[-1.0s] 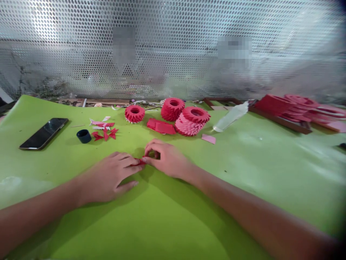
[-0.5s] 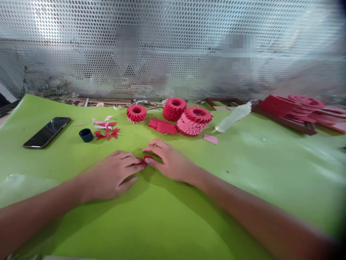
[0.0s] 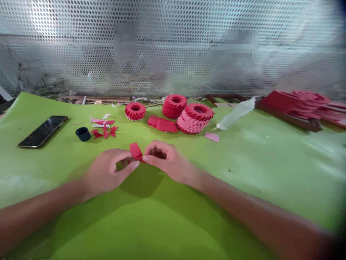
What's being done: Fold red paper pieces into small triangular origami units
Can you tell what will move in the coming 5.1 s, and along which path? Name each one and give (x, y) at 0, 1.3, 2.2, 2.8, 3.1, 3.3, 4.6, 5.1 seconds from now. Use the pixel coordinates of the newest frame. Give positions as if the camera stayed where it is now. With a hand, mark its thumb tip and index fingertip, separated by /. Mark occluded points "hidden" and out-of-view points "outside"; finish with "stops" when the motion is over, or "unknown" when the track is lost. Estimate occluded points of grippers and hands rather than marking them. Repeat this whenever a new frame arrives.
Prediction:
small folded red paper piece: (136, 152) (135, 174) (136, 168) (137, 171) (137, 171) (137, 175) (140, 168) (141, 168)
left hand: (138, 160)/(134, 167) (137, 167)/(133, 181) (135, 160)/(131, 175) (133, 164)/(132, 177) (134, 165)/(133, 177) (134, 167)/(134, 178) (101, 127)/(102, 126) (72, 117)/(65, 119)
right hand: (140, 159)/(145, 159) (148, 172)/(141, 177) (137, 169)/(141, 173) (135, 172)/(142, 173) (136, 173)/(143, 174) (136, 167)/(140, 171) (141, 163)/(145, 170) (141, 164)/(147, 171)

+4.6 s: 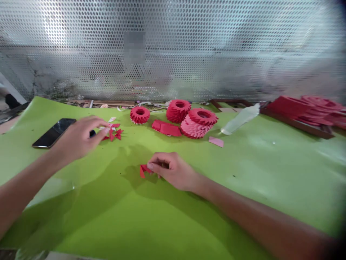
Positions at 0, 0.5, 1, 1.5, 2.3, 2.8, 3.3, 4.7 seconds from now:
small folded red paper piece: (145, 170) (146, 171) (145, 171) (145, 171) (143, 164) (141, 164) (142, 166) (144, 160)
left hand: (109, 130)/(109, 129) (82, 120)/(75, 122) (80, 120)/(74, 122) (120, 154)/(123, 154) (138, 162)/(129, 175) (135, 155)/(129, 177) (138, 164)/(141, 167) (139, 161)/(139, 163)
right hand: (146, 165)/(149, 173) (146, 166)/(152, 174) (146, 167)/(152, 175) (147, 167)/(151, 173) (144, 162)/(146, 167) (145, 166)/(144, 168) (147, 171)/(147, 172) (143, 166)/(146, 154)

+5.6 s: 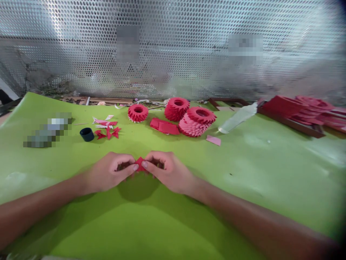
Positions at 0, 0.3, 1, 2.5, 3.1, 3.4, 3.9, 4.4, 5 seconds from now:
small folded red paper piece: (140, 165) (139, 165) (142, 172) (138, 164) (138, 167) (136, 162) (139, 164) (143, 168) (141, 174)
left hand: (139, 166)/(131, 177) (137, 167)/(129, 178) (140, 174)/(131, 181) (135, 164)/(130, 175) (136, 167)/(129, 177) (135, 162)/(131, 174) (135, 164)/(129, 176) (136, 167)/(144, 167) (136, 171)/(141, 175)
right hand: (140, 163)/(144, 171) (140, 165)/(143, 172) (139, 170)/(144, 178) (142, 162)/(143, 177) (141, 162)/(144, 173) (145, 157)/(144, 169) (142, 159)/(142, 171) (144, 156)/(145, 167) (141, 166)/(143, 173)

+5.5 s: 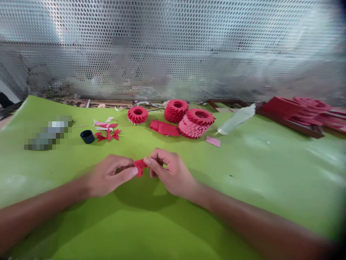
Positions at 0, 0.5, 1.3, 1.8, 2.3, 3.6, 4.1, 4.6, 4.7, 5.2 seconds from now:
right hand: (144, 158)/(149, 170) (139, 170)/(145, 179) (141, 170)/(145, 179) (140, 168)/(143, 178) (145, 161)/(147, 171) (142, 168)/(145, 175) (141, 166)/(143, 174) (143, 171)/(149, 178) (143, 169)/(149, 177) (141, 164)/(146, 178)

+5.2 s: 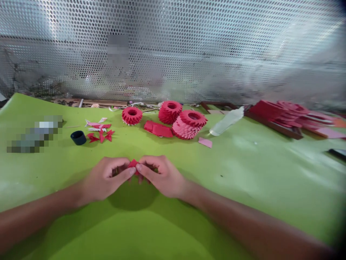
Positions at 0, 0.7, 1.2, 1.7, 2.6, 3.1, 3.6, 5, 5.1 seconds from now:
small folded red paper piece: (134, 167) (133, 163) (132, 163) (133, 160) (134, 162) (132, 166) (135, 165) hidden hidden
left hand: (136, 168)/(130, 182) (136, 167)/(128, 177) (134, 162)/(130, 172) (134, 165)/(134, 167) (135, 167)/(132, 173) (134, 169)/(128, 175) (135, 168)/(130, 178) (103, 131)/(115, 144) (110, 134)/(118, 149)
right hand: (134, 166)/(139, 179) (137, 167)/(134, 168) (136, 173)/(131, 174) (137, 166)/(136, 166) (140, 164)/(132, 156) (134, 164)/(133, 164) (135, 164)/(143, 175) (162, 134)/(164, 128) (162, 136)/(163, 125)

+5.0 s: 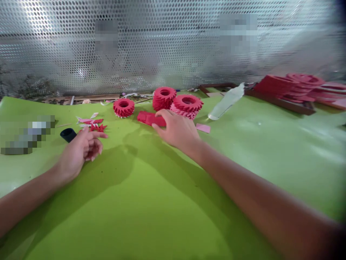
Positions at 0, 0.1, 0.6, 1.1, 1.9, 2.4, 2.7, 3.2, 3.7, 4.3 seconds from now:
rectangular red paper sheet: (156, 121) (155, 120) (151, 115) (129, 163) (121, 156) (124, 155) (124, 155) (124, 155) (127, 155) (130, 145)
left hand: (89, 126)/(105, 138) (95, 128)/(108, 143) (109, 146)/(114, 151) (120, 169)/(122, 168) (119, 155)/(119, 152) (121, 155)/(122, 153) (120, 154)/(123, 153) (118, 153)/(122, 152) (122, 157)/(124, 145) (116, 149)/(114, 139)
right hand: (154, 124)/(156, 116) (154, 125)/(156, 114) (159, 112)/(155, 112) (131, 153)/(128, 157) (127, 157)/(124, 154) (127, 154)/(124, 153) (128, 153)/(125, 152) (127, 152)/(126, 151) (125, 161)/(135, 167) (125, 152)/(131, 158)

